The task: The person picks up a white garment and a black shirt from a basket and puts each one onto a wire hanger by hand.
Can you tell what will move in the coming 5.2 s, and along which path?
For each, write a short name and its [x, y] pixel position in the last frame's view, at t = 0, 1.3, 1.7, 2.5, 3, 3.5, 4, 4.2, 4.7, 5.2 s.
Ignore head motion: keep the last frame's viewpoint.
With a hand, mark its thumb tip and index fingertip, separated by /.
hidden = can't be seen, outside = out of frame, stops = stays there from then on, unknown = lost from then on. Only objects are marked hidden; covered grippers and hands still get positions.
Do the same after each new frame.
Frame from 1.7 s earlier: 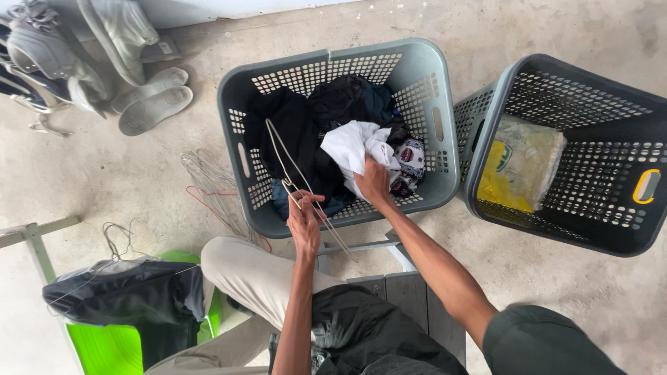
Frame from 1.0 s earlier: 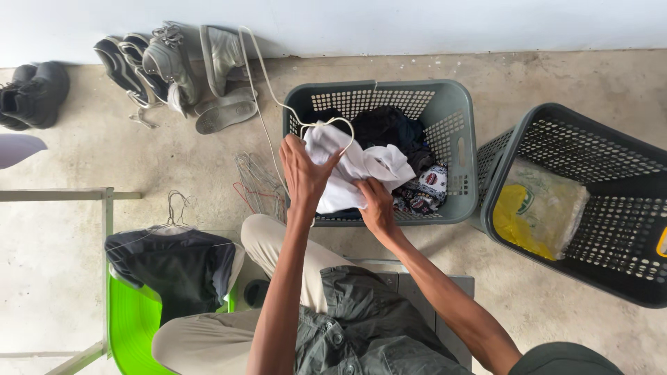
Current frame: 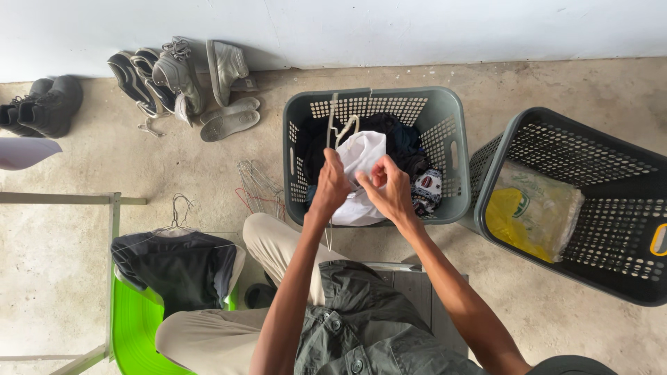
white garment with elastic waistband: [357, 172] [353, 168] [354, 172] [357, 163] [352, 150] [344, 144] [342, 161] [337, 171] [344, 179] [344, 185]
cream wire hanger: [332, 156] [345, 194] [313, 164] [325, 148] [338, 150] [322, 166] [360, 208] [391, 214] [436, 170] [367, 132]
left hand: [343, 167]/[337, 159] [334, 174]/[340, 171] [316, 164]/[328, 173] [319, 154]/[312, 131] [352, 159]/[342, 151] [334, 144]/[337, 158] [331, 144]/[321, 140] [316, 136]/[320, 141] [313, 133]/[319, 134] [306, 149]/[308, 149]
right hand: [359, 176]/[374, 176] [352, 177]/[341, 182] [342, 212]/[331, 190] [357, 148]/[371, 138] [345, 151]/[351, 139] [333, 205]/[334, 181] [348, 194]/[351, 193] [385, 201]/[379, 202] [427, 148]/[415, 139] [391, 102]/[377, 90]

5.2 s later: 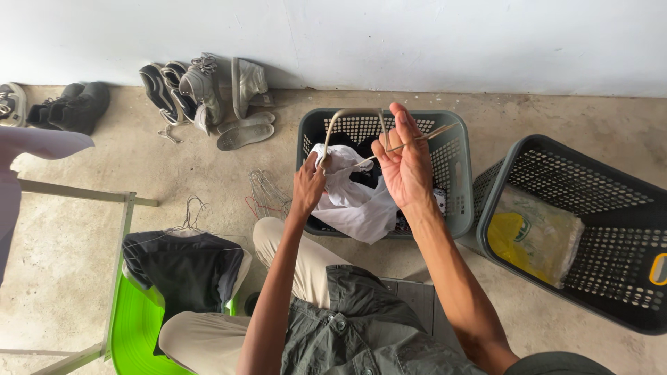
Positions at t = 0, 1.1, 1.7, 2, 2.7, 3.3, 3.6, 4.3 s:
white garment with elastic waistband: [352, 198] [359, 182] [372, 167] [363, 165] [355, 159] [360, 164] [364, 173] [359, 179]
cream wire hanger: [380, 144] [396, 160] [398, 140] [394, 149] [381, 142] [386, 142] [385, 151] [382, 158]
left hand: [319, 162]/[321, 162] [296, 143]/[295, 152] [307, 142]/[291, 123] [307, 154]/[320, 150] [408, 198]/[395, 183] [353, 207]/[347, 203] [342, 179]/[328, 173] [316, 154]/[303, 145]
right hand: [404, 119]/[392, 108] [377, 148]/[385, 165] [380, 124]/[380, 145] [380, 139]/[381, 147] [371, 131]/[377, 147] [378, 130]/[382, 127] [373, 140]/[376, 143] [366, 147]/[371, 150]

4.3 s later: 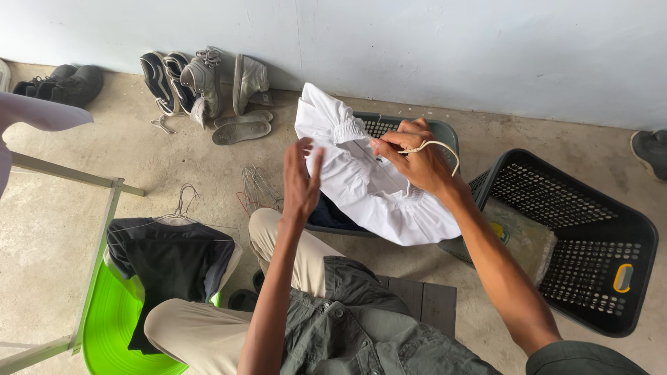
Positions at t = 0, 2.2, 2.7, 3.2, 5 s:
white garment with elastic waistband: [365, 177] hidden hidden hidden [173, 54]
left hand: [323, 153]/[310, 144] [239, 162]/[192, 158] [238, 178]/[231, 177] outside [245, 167]/[192, 141]

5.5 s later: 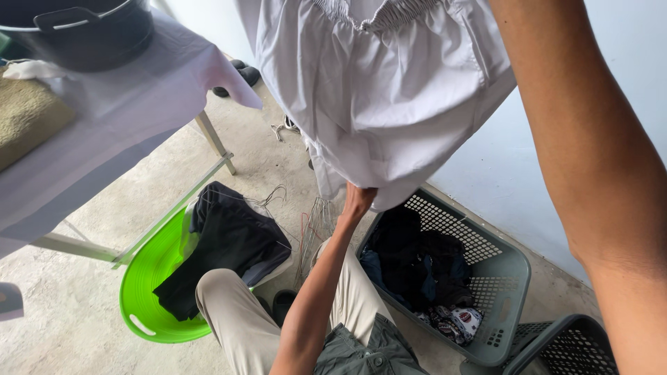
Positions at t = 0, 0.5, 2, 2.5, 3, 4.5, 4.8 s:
white garment with elastic waistband: [375, 94] [361, 98] [214, 225] [226, 234] [234, 207] [227, 216] [238, 207]
cream wire hanger: hidden [376, 35] [269, 173] [282, 210] [292, 185] [272, 215] [272, 215]
left hand: [378, 188]/[373, 173] [329, 161]/[324, 147] [176, 252]/[166, 245] [196, 258]/[179, 246] [204, 228]/[191, 223] [309, 229]/[283, 198] [310, 227]/[286, 196]

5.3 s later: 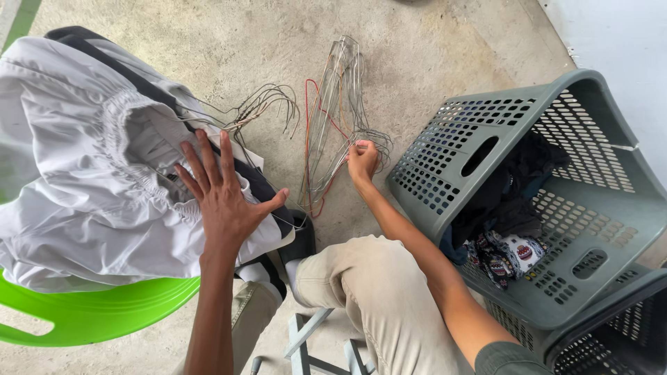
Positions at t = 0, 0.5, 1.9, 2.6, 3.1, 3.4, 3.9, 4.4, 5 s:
white garment with elastic waistband: [104, 177] [107, 183] [111, 174] [112, 175] [110, 179] [109, 180] [108, 181] [108, 178] [49, 180]
pale grey wire hanger: [339, 123] [336, 128] [340, 126] [348, 124] [344, 127] [344, 128] [341, 126] [351, 124] outside
right hand: [351, 146]/[357, 143] [345, 151]/[350, 147] [340, 151]/[345, 148] [363, 143]/[361, 142] [356, 145]/[354, 148] [349, 147]/[346, 149] [345, 146]/[342, 149] [356, 127]/[353, 128] [598, 241]/[579, 228]

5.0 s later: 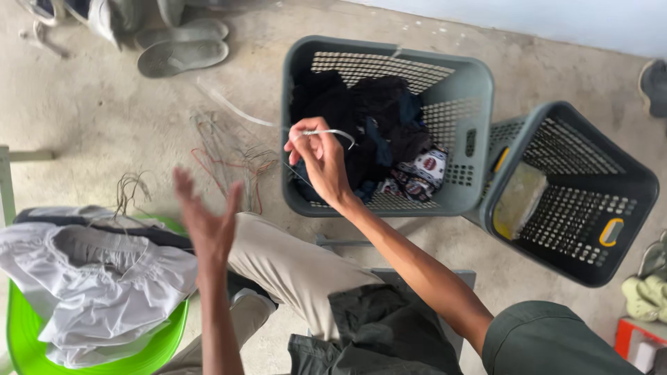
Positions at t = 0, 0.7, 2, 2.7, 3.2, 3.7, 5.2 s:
pale grey wire hanger: [279, 130] [302, 189] [317, 174] [381, 168] [284, 195] [377, 181] [452, 236]
black shirt with print: [380, 109] [380, 109] [392, 125] [420, 203] [432, 211] [444, 237] [400, 243]
left hand: [240, 192]/[178, 176] [321, 187]/[305, 173] [350, 202]/[329, 177] [413, 242]/[390, 194] [358, 248]/[319, 216] [429, 259]/[376, 206] [368, 218]/[381, 228]
right hand: [294, 134]/[292, 132] [355, 158]/[359, 145] [426, 137]/[406, 130] [436, 185]/[435, 174] [513, 169]/[512, 161] [485, 242]/[492, 188] [535, 244]/[488, 247]

